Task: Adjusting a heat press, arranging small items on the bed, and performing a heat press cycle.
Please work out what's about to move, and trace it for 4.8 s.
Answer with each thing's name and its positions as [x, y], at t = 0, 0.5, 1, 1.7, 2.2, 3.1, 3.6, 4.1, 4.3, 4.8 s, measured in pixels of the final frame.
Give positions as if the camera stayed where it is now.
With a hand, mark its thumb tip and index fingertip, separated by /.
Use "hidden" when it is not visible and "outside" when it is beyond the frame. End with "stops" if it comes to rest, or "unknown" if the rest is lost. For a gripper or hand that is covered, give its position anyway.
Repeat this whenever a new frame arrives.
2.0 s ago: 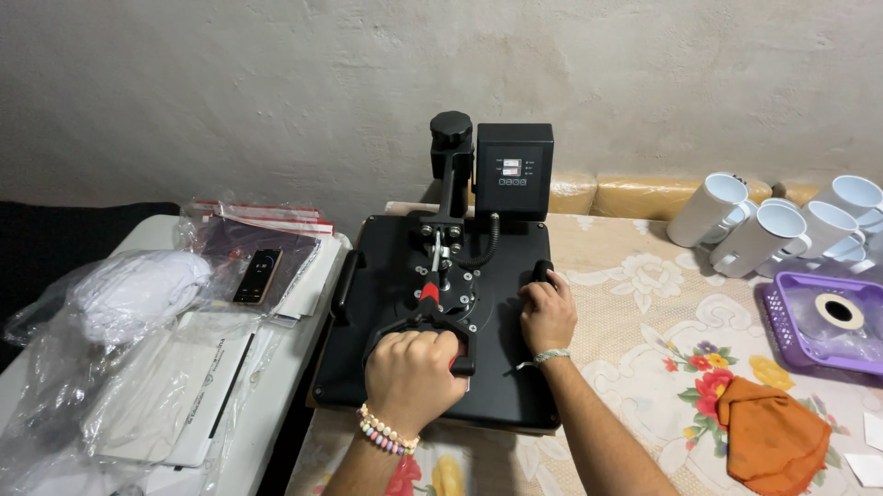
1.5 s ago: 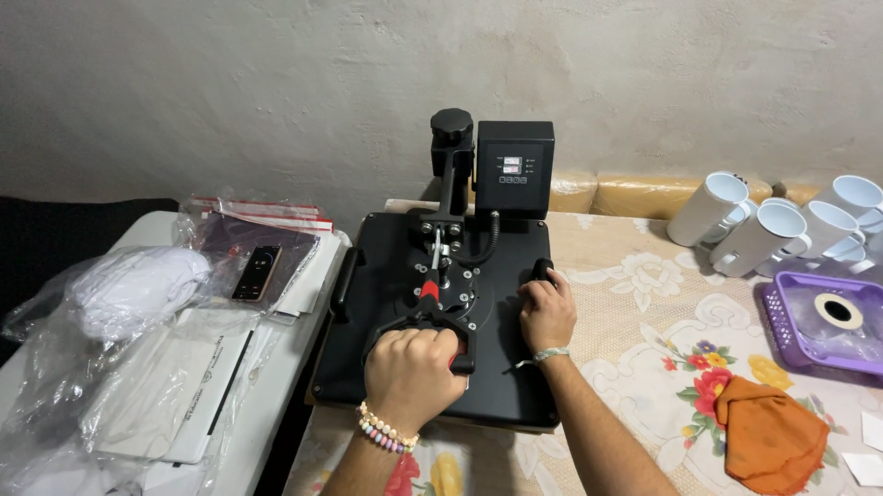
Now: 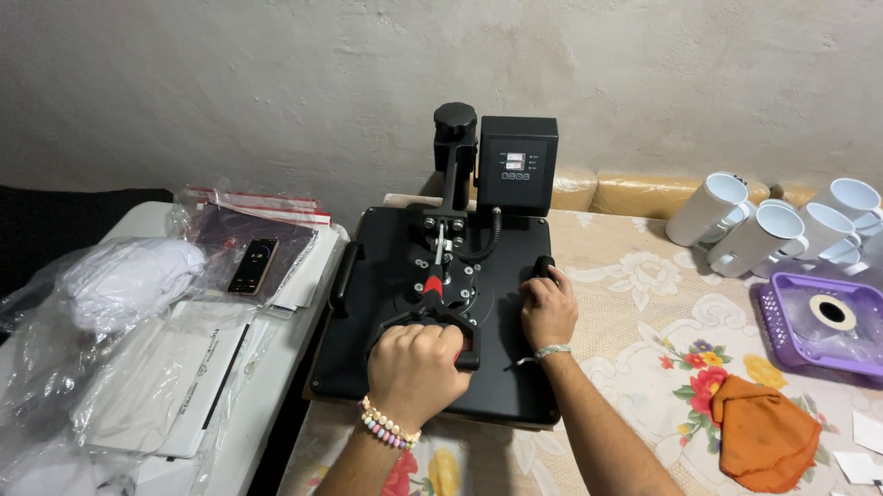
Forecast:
right hand: [535, 295]/[522, 291] [535, 294]/[522, 291] [535, 292]/[523, 292] [536, 292]/[526, 284] [538, 297]/[529, 277] stops

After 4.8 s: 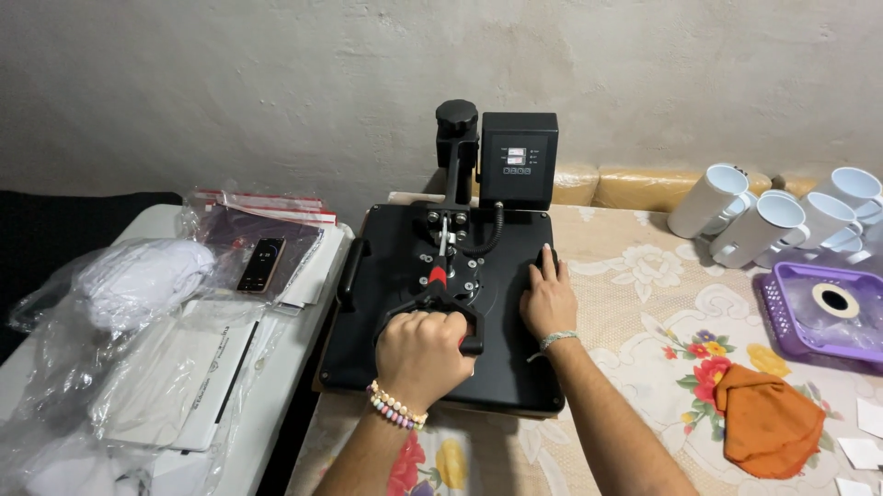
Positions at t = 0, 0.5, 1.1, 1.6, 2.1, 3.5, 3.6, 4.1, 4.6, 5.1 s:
left hand: [454, 353]/[450, 347] [465, 338]/[451, 340] [464, 342]/[451, 337] [462, 339]/[448, 341] [462, 338]/[449, 342] [464, 342]/[455, 348] [472, 336]/[456, 348] [472, 336]/[455, 351] [453, 357]/[450, 350] [458, 358]/[450, 352]
right hand: [531, 293]/[532, 267] [520, 325]/[546, 280] [508, 340]/[539, 301] [506, 349]/[539, 309] [604, 311]/[585, 334] [553, 257]/[535, 281] [548, 259]/[533, 279] [526, 272]/[535, 280] stops

